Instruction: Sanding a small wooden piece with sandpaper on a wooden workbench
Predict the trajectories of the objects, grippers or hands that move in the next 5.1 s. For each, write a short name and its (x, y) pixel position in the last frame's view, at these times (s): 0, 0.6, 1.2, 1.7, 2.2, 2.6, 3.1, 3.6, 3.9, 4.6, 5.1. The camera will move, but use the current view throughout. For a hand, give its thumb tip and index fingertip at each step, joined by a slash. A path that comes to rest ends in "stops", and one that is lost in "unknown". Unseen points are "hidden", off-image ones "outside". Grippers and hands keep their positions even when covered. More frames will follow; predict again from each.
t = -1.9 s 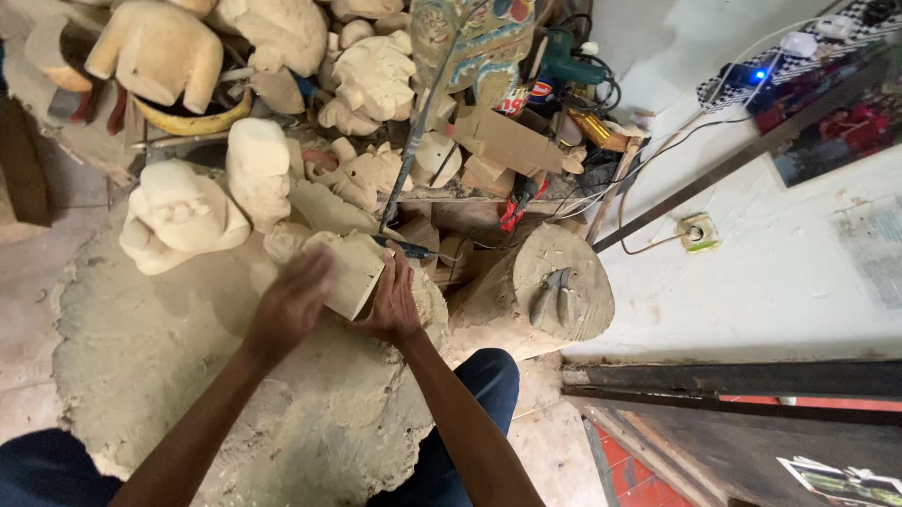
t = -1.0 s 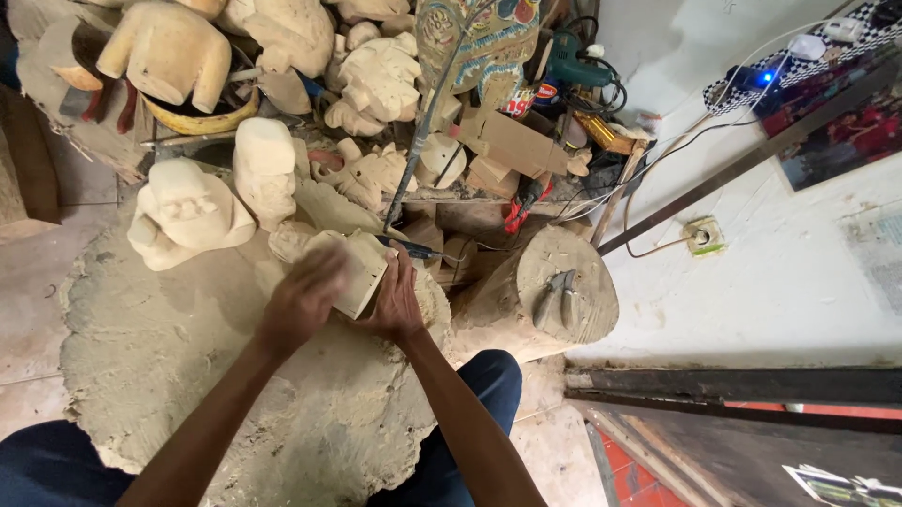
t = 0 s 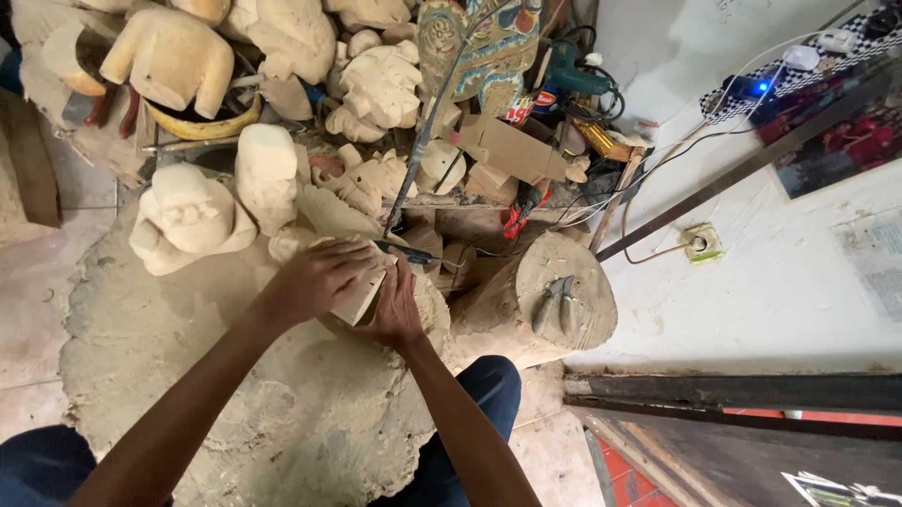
small pale wooden carving with flat base: (358, 287) (347, 273) (350, 271) (346, 271) (348, 272) (348, 263) (351, 261) (351, 270) (352, 275) (339, 258) (339, 257)
small gray piece of sandpaper: (369, 255) (326, 258) (342, 274) (326, 269) (331, 256) (350, 277) (350, 272) (339, 268) (342, 251) (361, 272) (365, 271)
left hand: (365, 274)/(375, 264) (329, 284)/(336, 266) (341, 295)/(352, 277) (327, 294)/(336, 272) (333, 286)/(340, 263) (349, 300)/(361, 279) (348, 300)/(359, 280) (344, 289)/(354, 272) (338, 274)/(347, 257) (354, 296)/(371, 280) (359, 296)/(371, 281)

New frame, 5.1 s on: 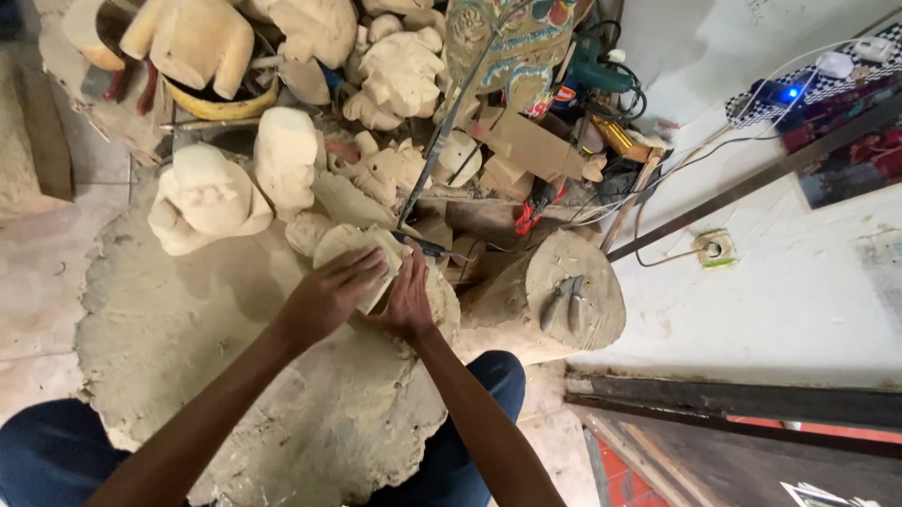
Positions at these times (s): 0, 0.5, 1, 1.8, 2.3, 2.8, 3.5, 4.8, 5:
small pale wooden carving with flat base: (352, 245) (350, 242) (366, 260) (356, 246) (366, 254) (362, 250) (365, 257) (368, 274) (368, 274)
small gray piece of sandpaper: (379, 261) (370, 257) (362, 249) (375, 261) (362, 255) (367, 264) (353, 252) (382, 246) (383, 239)
left hand: (372, 286)/(385, 271) (365, 273)/(379, 262) (360, 273)/(372, 257) (370, 290)/(384, 268) (359, 282)/(369, 263) (364, 289)/(375, 271) (357, 277)/(366, 258) (372, 264)/(386, 253) (377, 253)/(393, 245)

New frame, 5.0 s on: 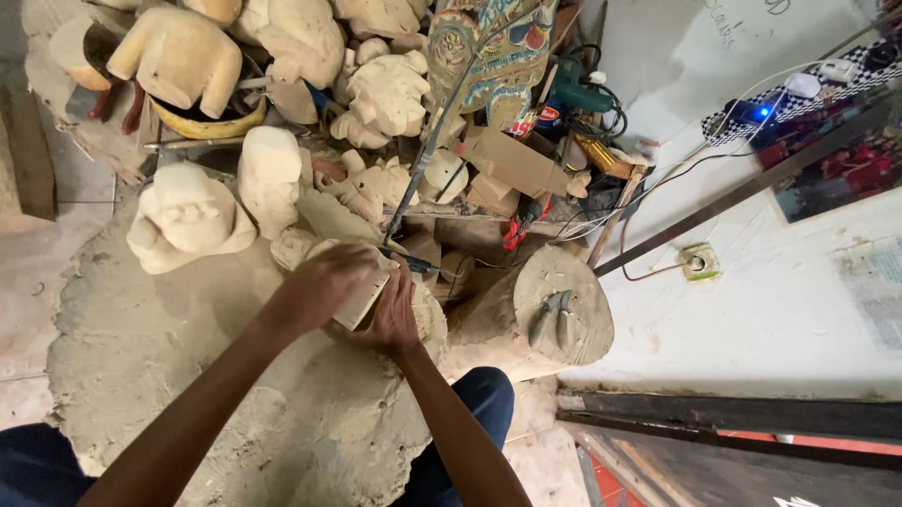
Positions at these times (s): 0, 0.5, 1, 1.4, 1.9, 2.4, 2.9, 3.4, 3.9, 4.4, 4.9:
small gray piece of sandpaper: (369, 258) (371, 262) (370, 261) (355, 251) (360, 254) (354, 253) (352, 266) (347, 264) (353, 256) (354, 254) (333, 260)
left hand: (363, 272)/(379, 264) (362, 281)/(371, 274) (359, 284)/(371, 275) (351, 269)/(362, 259) (354, 272)/(366, 259) (353, 271)/(364, 255) (341, 288)/(355, 272) (339, 286)/(354, 273) (351, 279)/(366, 264) (343, 279)/(358, 264) (322, 288)/(335, 267)

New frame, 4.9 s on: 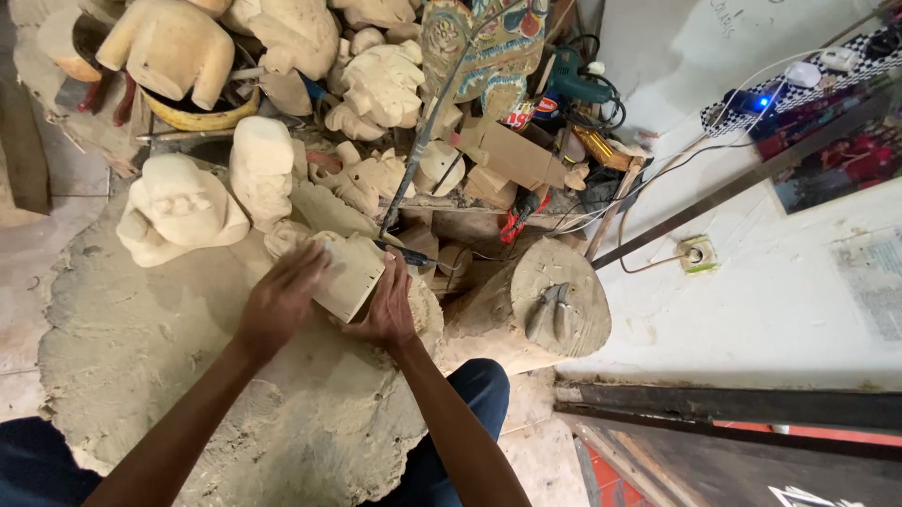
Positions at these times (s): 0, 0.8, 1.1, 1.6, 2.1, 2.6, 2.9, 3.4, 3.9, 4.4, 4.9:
small pale wooden carving with flat base: (341, 270) (342, 270) (343, 268) (338, 265) (335, 266) (340, 267) (339, 263) (339, 259) (342, 265) (329, 247) (328, 248)
small gray piece of sandpaper: (324, 252) (326, 251) (331, 266) (323, 270) (331, 272) (328, 266) (342, 273) (353, 275) (343, 261) (355, 250) (369, 264)
left hand: (314, 280)/(327, 259) (314, 274)/(329, 255) (317, 292)/(333, 276) (311, 295)/(328, 277) (317, 297)/(329, 284) (317, 286)/(330, 272) (331, 302)/(347, 285) (336, 300)/(355, 288) (327, 290)/(348, 272) (335, 276)/(353, 257) (348, 288)/(368, 272)
right hand: (330, 322)/(389, 254) (329, 321)/(389, 251) (331, 322)/(390, 246) (336, 322)/(392, 245) (333, 320)/(387, 244) (337, 320)/(385, 244) (340, 317)/(384, 249) (346, 318)/(394, 245) (341, 323)/(391, 246) (345, 285)/(389, 224) (373, 290)/(392, 230)

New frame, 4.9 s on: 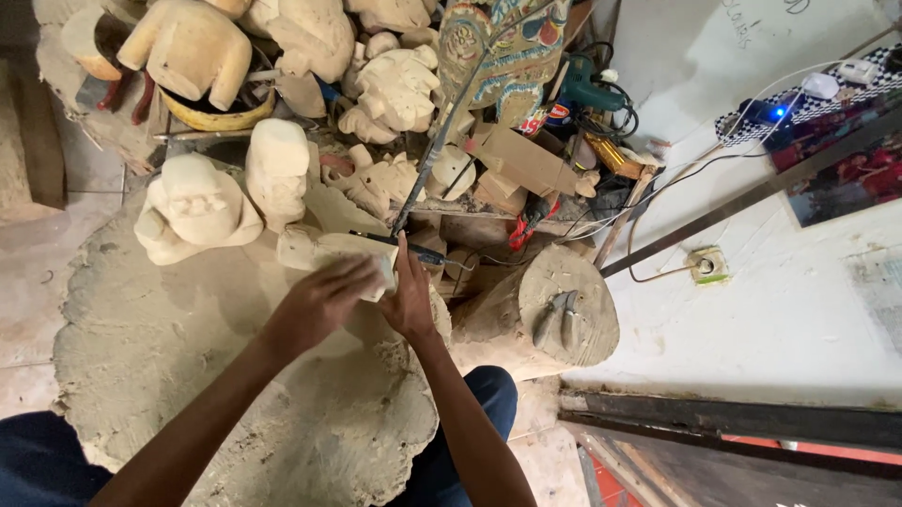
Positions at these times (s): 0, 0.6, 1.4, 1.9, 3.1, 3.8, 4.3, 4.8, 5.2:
small pale wooden carving with flat base: (340, 252) (343, 252) (343, 257) (343, 258) (345, 258) (345, 257) (352, 266) (350, 272) (350, 279)
small gray piece of sandpaper: (381, 269) (378, 272) (383, 284) (386, 284) (357, 265) (353, 264) (346, 248) (352, 250) (361, 256)
left hand: (359, 292)/(380, 277) (359, 296)/(376, 284) (366, 307)/(382, 290) (371, 304)/(383, 290) (341, 288)/(355, 272) (343, 292)/(355, 270) (327, 274)/(346, 256) (331, 264)/(351, 250) (344, 271)/(373, 262)
right hand: (383, 294)/(404, 235) (362, 297)/(408, 244) (366, 294)/(404, 242) (367, 293)/(406, 242) (364, 297)/(401, 245) (369, 297)/(402, 245) (364, 294)/(400, 248) (359, 296)/(396, 249) (366, 292)/(392, 252)

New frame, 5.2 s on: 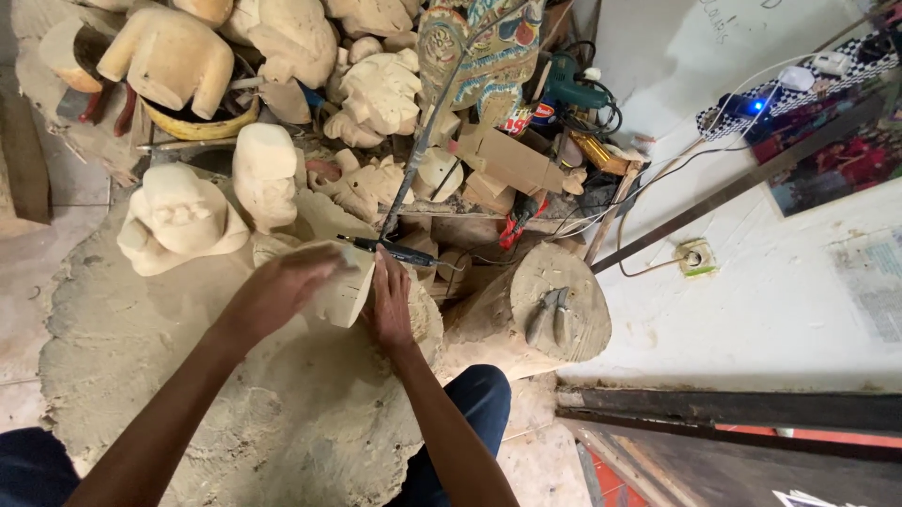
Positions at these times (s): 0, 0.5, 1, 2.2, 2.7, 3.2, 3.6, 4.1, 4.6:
small gray piece of sandpaper: (347, 258) (349, 250) (341, 258) (346, 252) (347, 256) (354, 258) (335, 249) (320, 264) (330, 258)
left hand: (330, 274)/(358, 263) (339, 265)/(357, 256) (328, 284)/(350, 264) (323, 268)/(348, 261) (325, 270)/(350, 262) (337, 272)/(346, 270) (318, 266)/(332, 253) (295, 286)/(314, 267) (307, 283)/(324, 262)
right hand: (354, 294)/(379, 253) (331, 316)/(388, 244) (330, 328)/(383, 246) stops

